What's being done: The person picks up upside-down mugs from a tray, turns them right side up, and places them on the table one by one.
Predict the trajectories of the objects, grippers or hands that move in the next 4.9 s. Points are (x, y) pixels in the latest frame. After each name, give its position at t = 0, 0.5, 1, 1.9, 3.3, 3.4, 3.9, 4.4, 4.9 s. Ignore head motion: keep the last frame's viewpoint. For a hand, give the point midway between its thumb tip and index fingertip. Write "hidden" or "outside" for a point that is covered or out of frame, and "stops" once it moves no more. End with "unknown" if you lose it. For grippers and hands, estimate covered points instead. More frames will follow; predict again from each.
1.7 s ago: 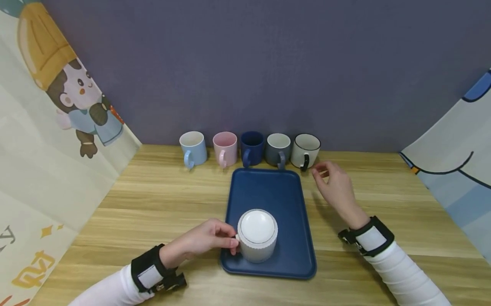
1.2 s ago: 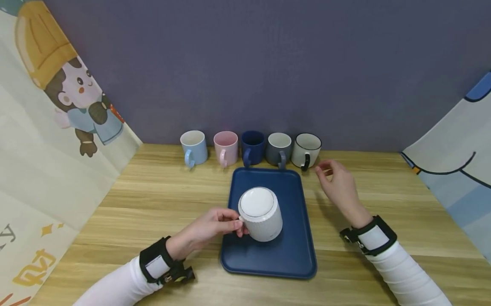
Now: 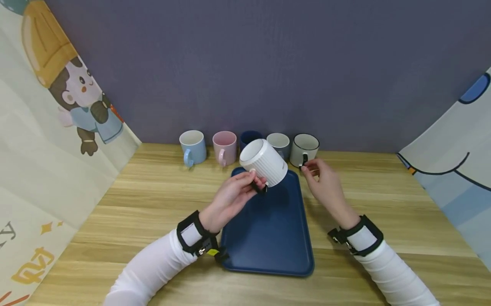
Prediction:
white ribbed mug with black handle: (264, 162) (266, 158) (268, 152) (273, 147) (278, 141) stops
left hand: (256, 175) (259, 169) (264, 162) (271, 156) (277, 155) (277, 156) (279, 158) stops
right hand: (308, 166) (303, 166) (294, 167) (281, 170) (291, 160) (292, 160) (291, 162) (296, 161) (298, 160)

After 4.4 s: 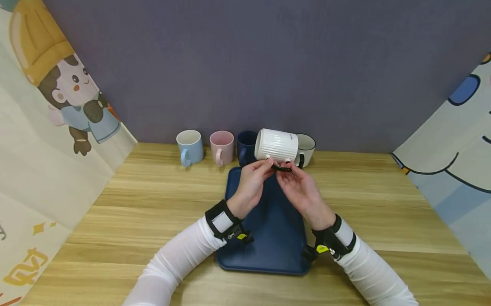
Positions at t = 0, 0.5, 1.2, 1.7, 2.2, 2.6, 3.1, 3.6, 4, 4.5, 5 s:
white ribbed mug with black handle: (277, 145) (278, 145) (281, 142) (305, 135) (322, 136) (334, 137) (343, 139) (346, 142) (344, 146) (341, 150) (335, 152)
left hand: (277, 161) (278, 162) (279, 162) (266, 160) (258, 161) (249, 162) (240, 165) (226, 166) (213, 166) (204, 169) (200, 168)
right hand: (294, 162) (296, 161) (301, 159) (324, 155) (343, 152) (352, 152) (361, 153) (364, 155) (362, 157) (358, 158) (353, 157)

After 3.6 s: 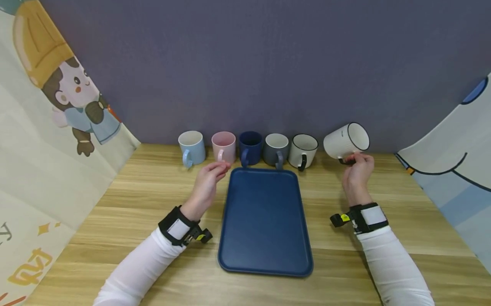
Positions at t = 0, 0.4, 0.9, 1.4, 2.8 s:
white ribbed mug with black handle: (346, 141) (344, 145) (341, 150) (335, 151) (332, 152)
left hand: (228, 165) (215, 165) (207, 168) (202, 167) (188, 168)
right hand: (364, 154) (362, 155) (359, 157) (353, 156) (347, 157)

